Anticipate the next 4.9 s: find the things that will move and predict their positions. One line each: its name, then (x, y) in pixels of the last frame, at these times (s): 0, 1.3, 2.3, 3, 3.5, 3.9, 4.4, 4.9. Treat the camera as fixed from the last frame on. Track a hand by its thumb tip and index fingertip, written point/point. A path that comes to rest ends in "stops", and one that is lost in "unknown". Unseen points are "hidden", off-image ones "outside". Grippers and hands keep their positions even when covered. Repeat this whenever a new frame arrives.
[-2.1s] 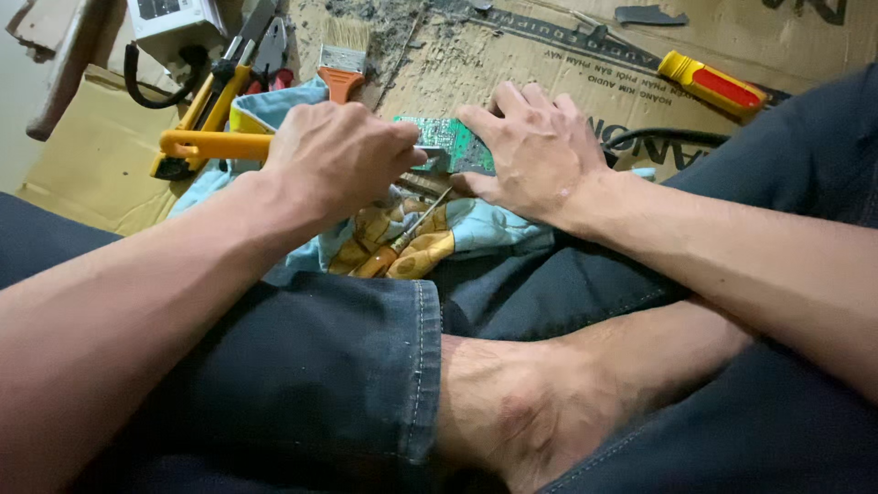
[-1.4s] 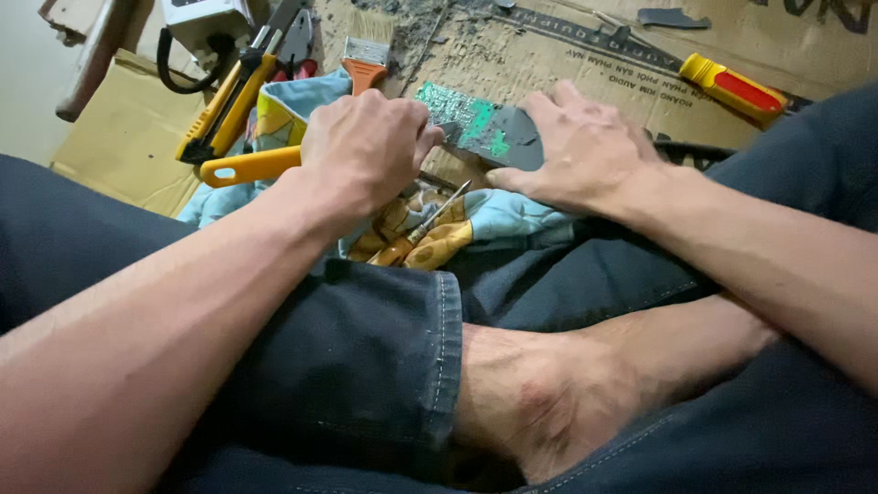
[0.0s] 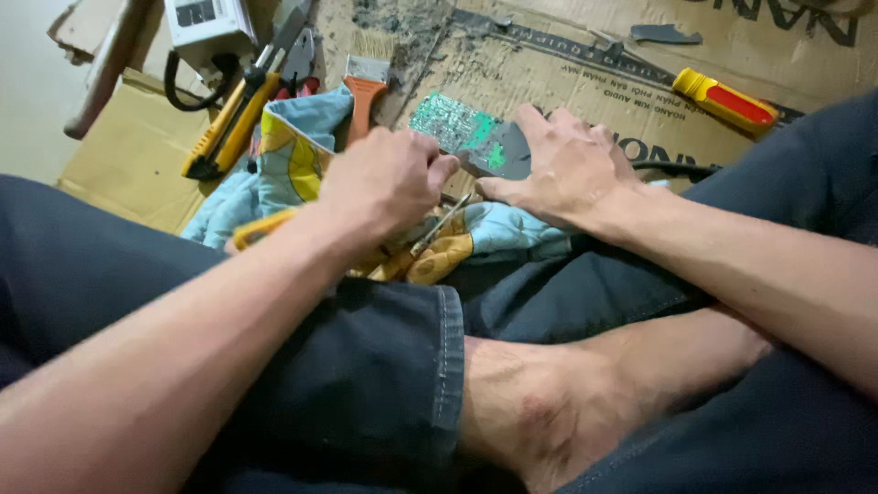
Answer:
yellow-handled knife: (285, 221) (294, 204) (313, 217) (307, 215) (302, 213) (305, 211) (318, 223) (318, 226)
right hand: (480, 182)/(507, 138) (476, 179)/(521, 132) (476, 180)/(520, 135) (477, 180)/(521, 126) (480, 187)/(527, 141) (483, 185)/(526, 140) (477, 186)/(527, 144) (473, 178)/(531, 146)

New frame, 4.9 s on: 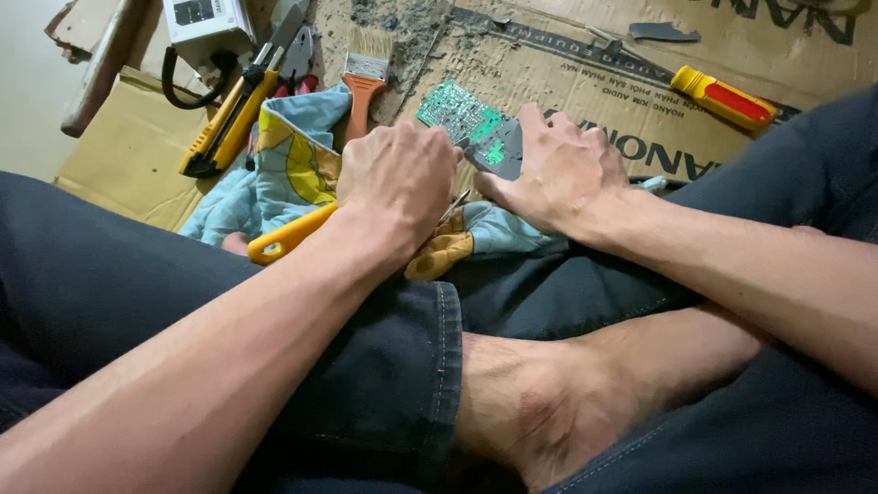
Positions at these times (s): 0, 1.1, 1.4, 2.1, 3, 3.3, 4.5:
yellow-handled knife: (316, 222) (284, 230) (280, 233) (270, 241) (287, 207) (297, 222) (321, 220)
left hand: (452, 150)/(431, 173) (461, 149)/(429, 183) (465, 156)/(444, 196) (459, 159)/(430, 172) (436, 177)/(423, 198) (451, 161)/(424, 180) (452, 163)/(435, 178)
right hand: (472, 174)/(530, 142) (472, 168)/(520, 129) (479, 177)/(515, 120) (478, 180)/(513, 132) (473, 191)/(515, 130) (467, 190)/(513, 131) (468, 182)/(521, 132)

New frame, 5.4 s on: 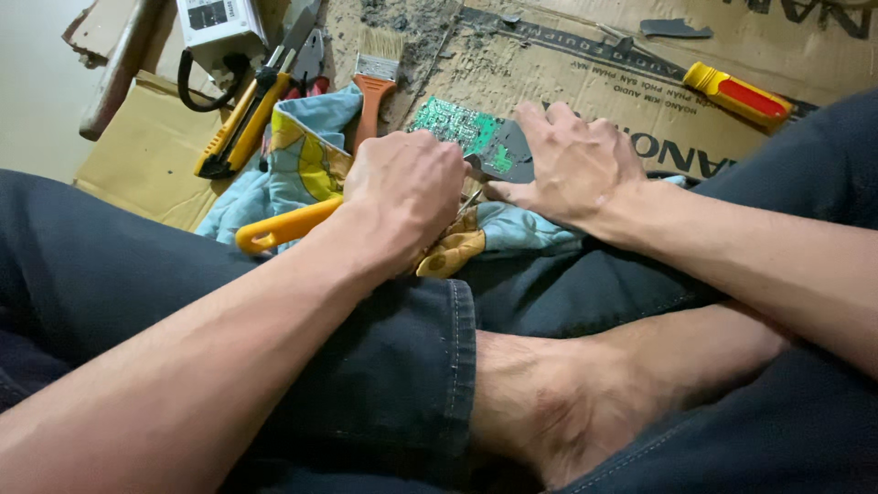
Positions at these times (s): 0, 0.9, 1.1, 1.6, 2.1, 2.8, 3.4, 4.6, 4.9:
yellow-handled knife: (320, 214) (301, 224) (307, 231) (307, 219) (280, 228) (303, 232) (325, 225) (328, 208) (324, 211)
left hand: (440, 178)/(431, 194) (468, 161)/(447, 181) (460, 146)/(440, 169) (458, 159)/(434, 188) (447, 153)/(426, 179) (462, 148)/(425, 196) (462, 147)/(430, 180) (458, 156)/(434, 175) (459, 156)/(431, 175)
right hand: (492, 183)/(525, 130) (492, 185)/(525, 136) (485, 187)/(525, 136) (486, 185)/(526, 135) (480, 182)/(524, 135) (484, 176)/(504, 121) (480, 175)/(519, 129) (484, 180)/(525, 135) (480, 180)/(518, 123)

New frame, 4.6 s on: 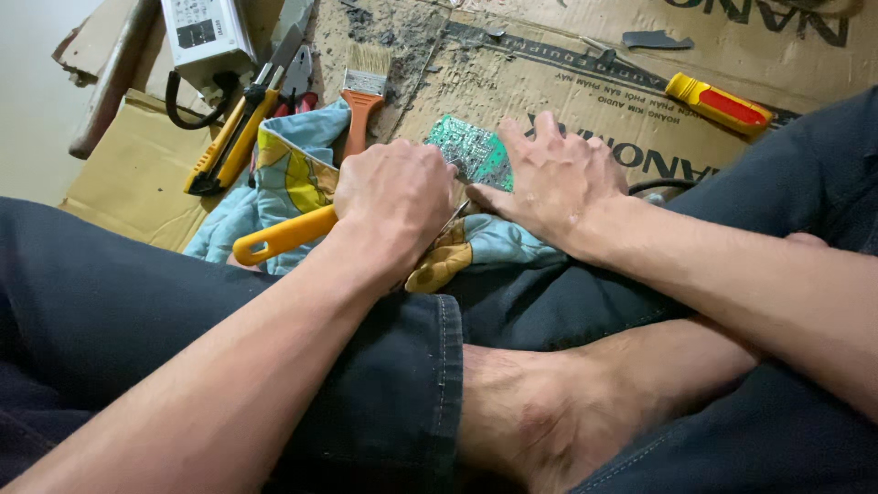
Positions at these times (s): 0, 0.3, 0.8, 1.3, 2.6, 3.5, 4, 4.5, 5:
yellow-handled knife: (317, 222) (313, 225) (318, 228) (324, 237) (296, 219) (289, 227) (295, 221) (298, 217) (286, 240)
left hand: (446, 169)/(422, 187) (447, 168)/(419, 187) (447, 183)/(429, 197) (449, 186)/(431, 203) (436, 190)/(417, 205) (428, 187)/(404, 204) (436, 158)/(401, 207) (424, 162)/(411, 185) (449, 170)/(428, 194)
right hand: (472, 191)/(511, 146) (468, 192)/(504, 134) (467, 194)/(505, 129) (470, 198)/(503, 131) (472, 200)/(486, 147) (473, 205)/(485, 149) (472, 199)/(484, 142) (473, 204)/(480, 145) (474, 206)/(484, 150)

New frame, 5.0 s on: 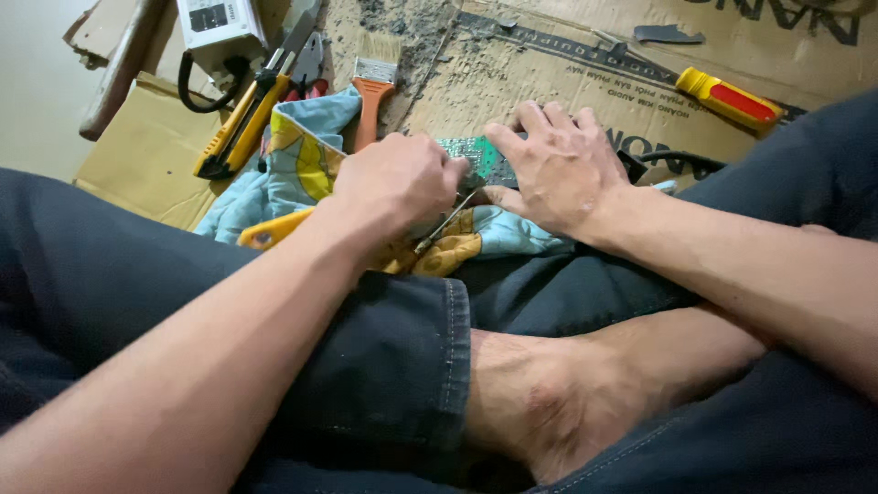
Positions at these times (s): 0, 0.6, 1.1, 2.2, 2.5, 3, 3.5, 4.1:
yellow-handled knife: (298, 222) (305, 198) (309, 171) (297, 203) stops
green circuit board with gray coating: (497, 162) (498, 161) (546, 120) (539, 110) (540, 109) (524, 113) (539, 78) (564, 52)
orange-handled paintbrush: (372, 89) (372, 89) (372, 89) (405, 40) (405, 50) (423, 69) (398, 43) (463, 118)
left hand: (460, 158)/(438, 182) (442, 158)/(420, 181) (369, 113)/(353, 158) (374, 45)/(393, 69) (377, 42)/(389, 64) (394, 52)/(396, 68) outside/(349, 11) (418, 49)/(424, 71)
right hand: (482, 196)/(494, 140) (482, 195)/(499, 140) (517, 153)/(580, 114) (535, 159)/(583, 116) (535, 158)/(584, 114) (524, 155)/(567, 107) (523, 122)/(588, 70) (545, 100)/(613, 49)

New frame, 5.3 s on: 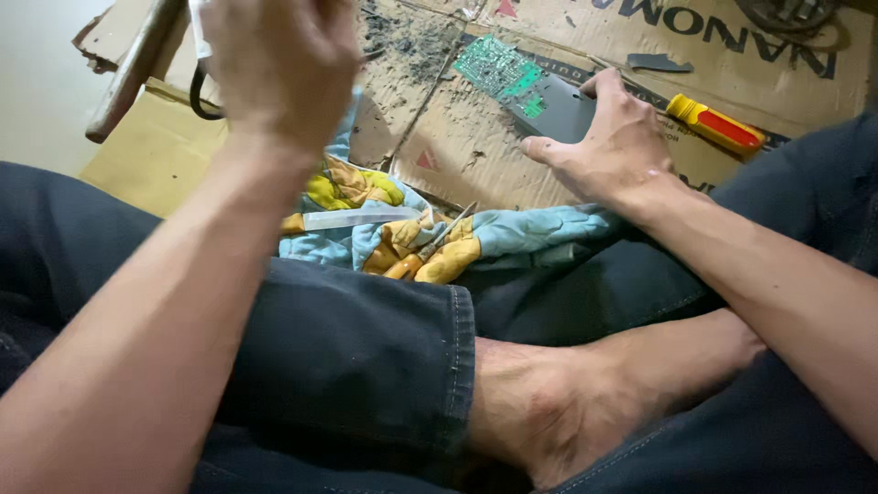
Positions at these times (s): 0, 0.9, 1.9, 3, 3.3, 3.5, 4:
yellow-handled knife: (298, 222) (298, 222) (298, 222) (328, 195) (334, 190) (352, 143) (301, 208)
green circuit board with gray coating: (538, 99) (536, 99) (499, 156) (505, 146) (499, 157) stops
orange-handled paintbrush: hidden (350, 126) (398, 105) (361, 95) (369, 90) stops
left hand: outside/(369, 3) (432, 184)/(434, 185) outside/(391, 27) (375, 183)/(370, 185) (387, 184)/(386, 192) (418, 125)/(402, 155) (461, 171)/(425, 185)
right hand: (525, 142)/(584, 93) (523, 146)/(582, 99) (485, 193)/(509, 145) (505, 177)/(512, 128) (488, 181)/(503, 124) (485, 184)/(501, 130) (477, 191)/(505, 136)

